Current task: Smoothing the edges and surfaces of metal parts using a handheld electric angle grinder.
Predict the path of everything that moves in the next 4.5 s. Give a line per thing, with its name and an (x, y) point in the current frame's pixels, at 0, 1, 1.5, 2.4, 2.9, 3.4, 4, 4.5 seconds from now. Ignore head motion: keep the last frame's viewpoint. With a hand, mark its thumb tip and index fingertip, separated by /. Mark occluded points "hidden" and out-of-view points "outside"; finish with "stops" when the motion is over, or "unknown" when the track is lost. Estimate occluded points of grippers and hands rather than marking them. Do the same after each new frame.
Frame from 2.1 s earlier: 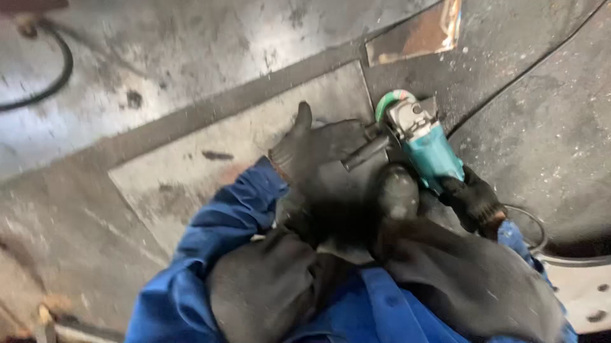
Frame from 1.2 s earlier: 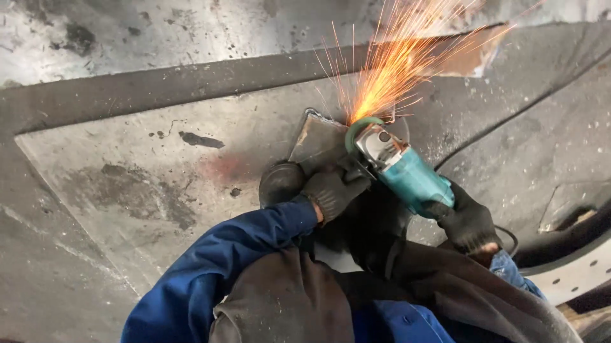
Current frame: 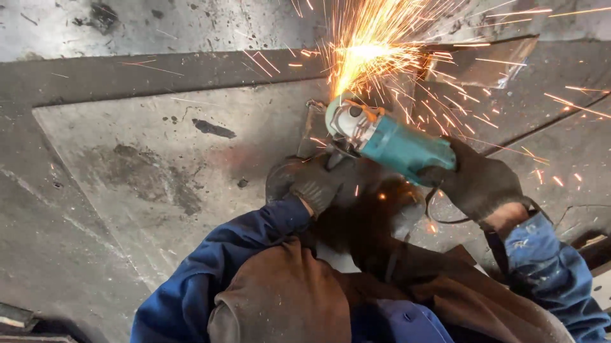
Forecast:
teal angle grinder: (385, 141) (372, 128) (371, 124) (385, 126) (390, 119) (388, 115) (406, 127) (422, 136)
left hand: (348, 167)/(341, 157) (341, 163)/(340, 169) (338, 173)/(342, 164) (348, 159)/(354, 154) (352, 145)/(358, 149) (353, 143)/(357, 159) (370, 159)/(366, 160) (384, 167)/(390, 155)
right hand: (418, 174)/(438, 142) (418, 160)/(430, 116) (415, 153)/(433, 108) (427, 154)/(445, 144) (476, 141)/(484, 132) (495, 120)/(511, 112) (460, 162)/(468, 135) (469, 172)/(474, 157)

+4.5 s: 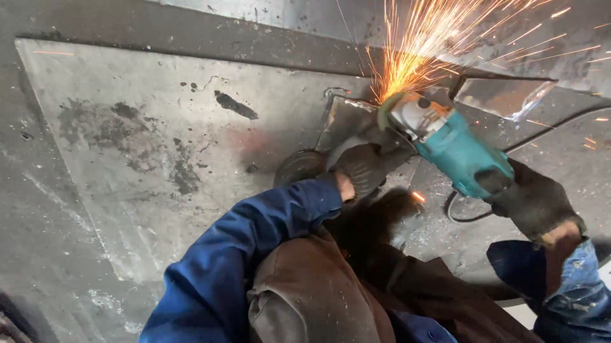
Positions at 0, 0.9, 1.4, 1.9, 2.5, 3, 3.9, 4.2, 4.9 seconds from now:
teal angle grinder: (444, 140) (434, 144) (437, 152) (408, 129) (433, 155) (439, 173) (422, 185) stops
triangular steel plate: (347, 120) (347, 120) (347, 120) (347, 120) (347, 120) (347, 120) (375, 140) (370, 96) (354, 135)
left hand: (405, 164)/(409, 154) (394, 165)/(372, 165) (397, 168)/(385, 174) (358, 171)/(370, 154) (403, 173)/(391, 168) (404, 182)/(394, 175) (351, 158)/(347, 115) (355, 115)/(334, 84) (319, 140)/(313, 128)
right hand: (484, 182)/(485, 169) (466, 185)/(480, 163) (468, 186)/(478, 168) (453, 163)/(468, 129) (464, 191)/(477, 170) (458, 209)/(472, 189) (438, 214)/(440, 202) (440, 213)/(440, 203) (438, 217)/(436, 207)

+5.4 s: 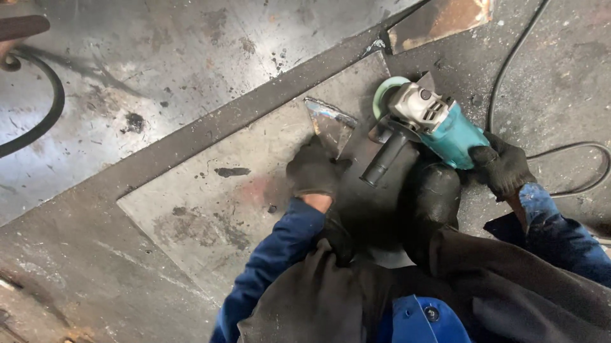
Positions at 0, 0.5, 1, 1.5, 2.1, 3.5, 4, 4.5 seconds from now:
triangular steel plate: (331, 126) (324, 123) (315, 117) stops
rusty tapered steel plate: (444, 19) (444, 19) (444, 19) outside outside (333, 161) (321, 155) (311, 150)
left hand: (348, 162)/(325, 151) (300, 147)/(299, 123) (373, 49)/(370, 22) (427, 30)/outside (417, 15)/outside (327, 191)/(302, 166) (337, 171)/(296, 151) (405, 145)/(391, 132)

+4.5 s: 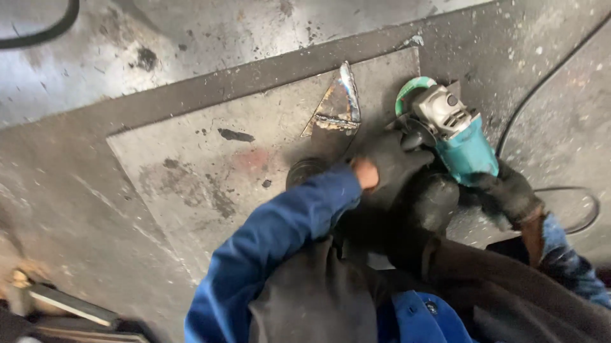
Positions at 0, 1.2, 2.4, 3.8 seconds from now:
teal angle grinder: (460, 141) (396, 140) (381, 136) (414, 140)
left hand: (427, 156)/(414, 141) (359, 164)/(349, 156) (345, 165)/(329, 164) (331, 153)/(351, 162)
right hand: (476, 182)/(481, 165) (433, 176)/(449, 145) (428, 173)/(450, 140) (541, 129)/(546, 122)

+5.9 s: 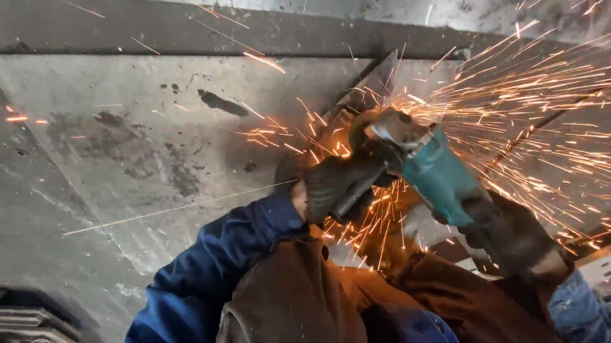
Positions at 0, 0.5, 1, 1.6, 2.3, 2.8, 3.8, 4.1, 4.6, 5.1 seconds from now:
teal angle grinder: (428, 162) (428, 163) (422, 162) (437, 176) (430, 171) (421, 168) (426, 173) (405, 157) (399, 156) (422, 169)
left hand: (371, 166)/(385, 177) (369, 165)/(382, 178) (363, 160)/(376, 178) (390, 183)/(394, 188) (384, 167)/(385, 188) (378, 163)/(385, 177) (388, 168)/(393, 178) (353, 157)/(366, 178) (347, 157)/(362, 179) (362, 172)/(368, 160)

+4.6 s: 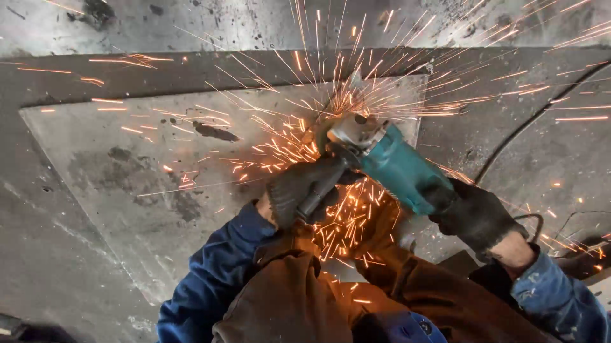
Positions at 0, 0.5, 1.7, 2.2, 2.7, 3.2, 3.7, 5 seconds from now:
teal angle grinder: (387, 156) (415, 169) (431, 145) (442, 151) (437, 151) (439, 157) (456, 145) (421, 192)
rusty tapered steel plate: (317, 144) (317, 144) (343, 151) (329, 144) (326, 134) (330, 131) (327, 132) (323, 148)
left hand: (330, 161)/(350, 181) (352, 175)/(358, 164) (330, 173)/(314, 133) (311, 157)/(306, 151) (315, 153)/(309, 141) (327, 152)/(312, 146) (326, 152)/(308, 144) (318, 160)/(329, 147)
right hand: (431, 197)/(429, 199) (444, 211)/(445, 200) (439, 182)/(444, 170) (442, 184)/(449, 172) (453, 191)/(459, 178) (447, 193)/(449, 178) (464, 191)/(450, 171) (565, 231)/(538, 230)

